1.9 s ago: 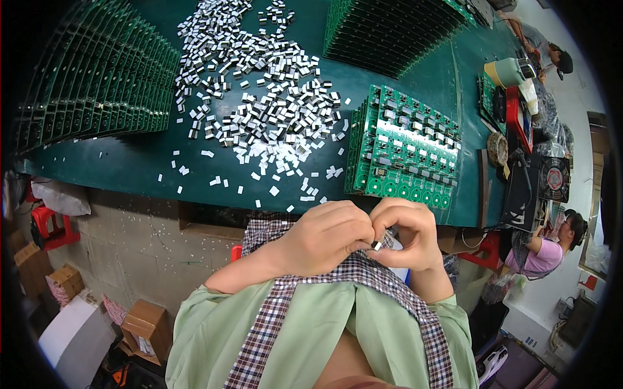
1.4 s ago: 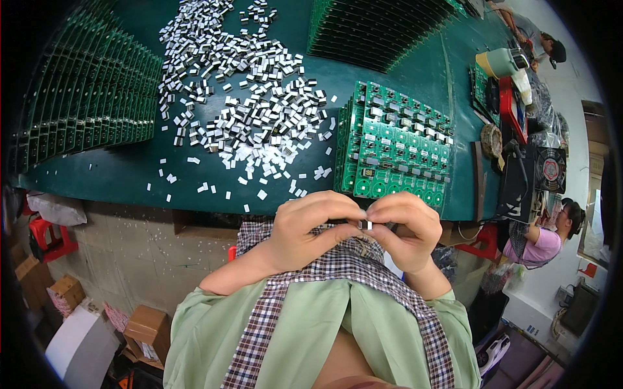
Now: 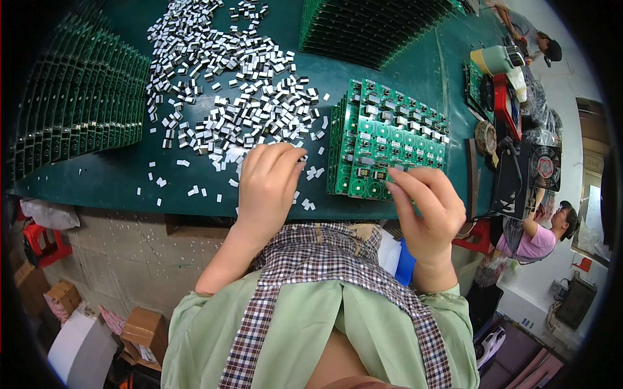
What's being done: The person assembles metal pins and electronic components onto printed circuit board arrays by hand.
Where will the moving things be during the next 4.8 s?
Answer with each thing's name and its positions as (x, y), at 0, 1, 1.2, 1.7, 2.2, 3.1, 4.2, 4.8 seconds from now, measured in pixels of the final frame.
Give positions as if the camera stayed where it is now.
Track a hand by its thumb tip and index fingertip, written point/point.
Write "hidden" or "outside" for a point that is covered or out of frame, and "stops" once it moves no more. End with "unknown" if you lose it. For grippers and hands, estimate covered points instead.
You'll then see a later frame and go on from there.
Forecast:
small black and white display component: (302, 159) (362, 223) (361, 230) (364, 228) (363, 239) (392, 213) (395, 176) (395, 176)
small black and white display component: hidden hidden hidden hidden hidden hidden (350, 216) (360, 229)
left hand: (301, 169)/(300, 154) (350, 230)/(350, 216) (351, 231)/(350, 221) (351, 226)/(349, 220) (350, 235)/(353, 230) (321, 206)/(324, 202) (338, 219)/(350, 194) (351, 230)/(351, 222)
right hand: (392, 188)/(397, 172) (359, 228)/(363, 208) (361, 232)/(358, 216) (357, 229)/(367, 218) (357, 241)/(366, 227) (387, 210)/(397, 201) (350, 228)/(358, 209) (358, 231)/(358, 216)

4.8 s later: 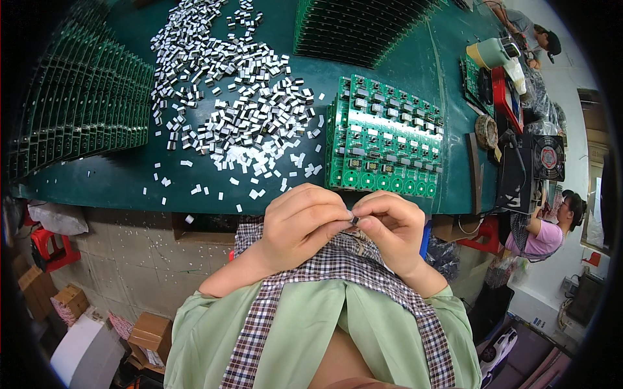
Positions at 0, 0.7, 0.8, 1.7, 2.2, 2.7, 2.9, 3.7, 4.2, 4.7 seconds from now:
small black and white display component: (354, 221) (354, 230) (357, 231) (400, 173) stops
small black and white display component: hidden hidden hidden hidden (288, 147) (298, 161) (297, 163) (348, 213) (357, 218) (352, 218)
left hand: (347, 223)/(345, 214) (346, 230)/(340, 224) (347, 229)/(343, 220) (282, 149)/(280, 131) (283, 157)/(285, 140) (292, 170)/(299, 154) (291, 173)/(299, 156) (336, 212)/(340, 186) (346, 221)/(344, 212) (341, 219)/(345, 209)
right hand: (354, 224)/(353, 209) (343, 236)/(353, 220) (347, 235)/(359, 221) (406, 178)/(410, 168) stops

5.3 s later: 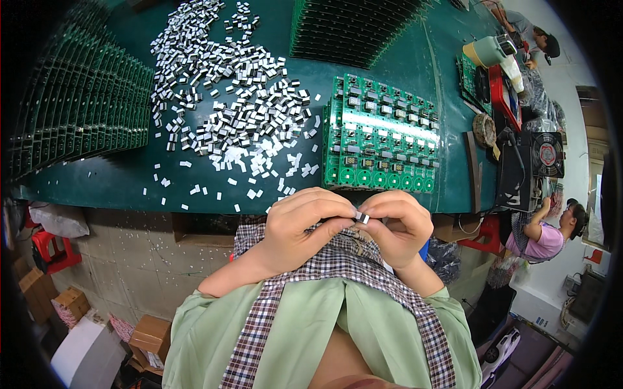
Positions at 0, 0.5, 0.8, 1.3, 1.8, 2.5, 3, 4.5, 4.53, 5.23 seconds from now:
small black and white display component: (361, 218) (359, 221) (356, 229) (363, 228) (400, 199) (410, 170) stops
small black and white display component: hidden hidden hidden hidden hidden (263, 132) (334, 211) (359, 227) (359, 230) (361, 238)
left hand: (349, 222)/(349, 208) (348, 220)/(346, 216) (350, 228)/(345, 222) (352, 228)/(357, 217) (314, 196)/(322, 189) (252, 141)/(257, 127) (325, 213)/(328, 184) (349, 226)/(344, 220) (350, 228)/(345, 221) (351, 237)/(357, 226)
right hand: (353, 223)/(366, 210) (353, 224)/(363, 213) (351, 231)/(359, 219) (361, 232)/(367, 220) (392, 205)/(401, 195) (415, 177)/(418, 167) (348, 232)/(354, 220) (345, 228)/(360, 214) (346, 229)/(361, 215) (356, 240)/(367, 231)

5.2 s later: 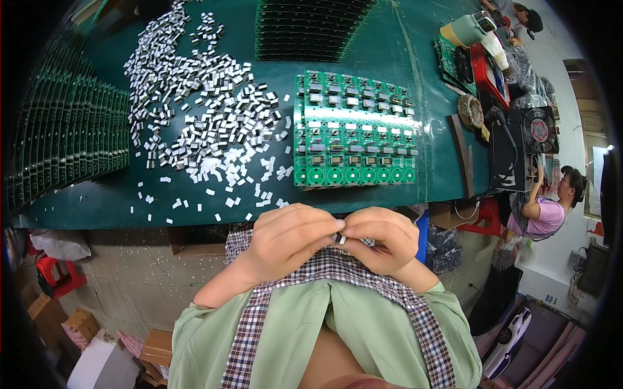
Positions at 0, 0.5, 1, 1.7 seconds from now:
small black and white display component: (340, 238) (399, 180) (399, 162) (401, 153)
left hand: (331, 237)/(333, 226) (274, 186)/(282, 172) (237, 146)/(230, 136) (229, 141)/(226, 134)
right hand: (336, 240)/(344, 230) (396, 187)/(405, 178) (404, 167)/(408, 160) (411, 169)/(417, 159)

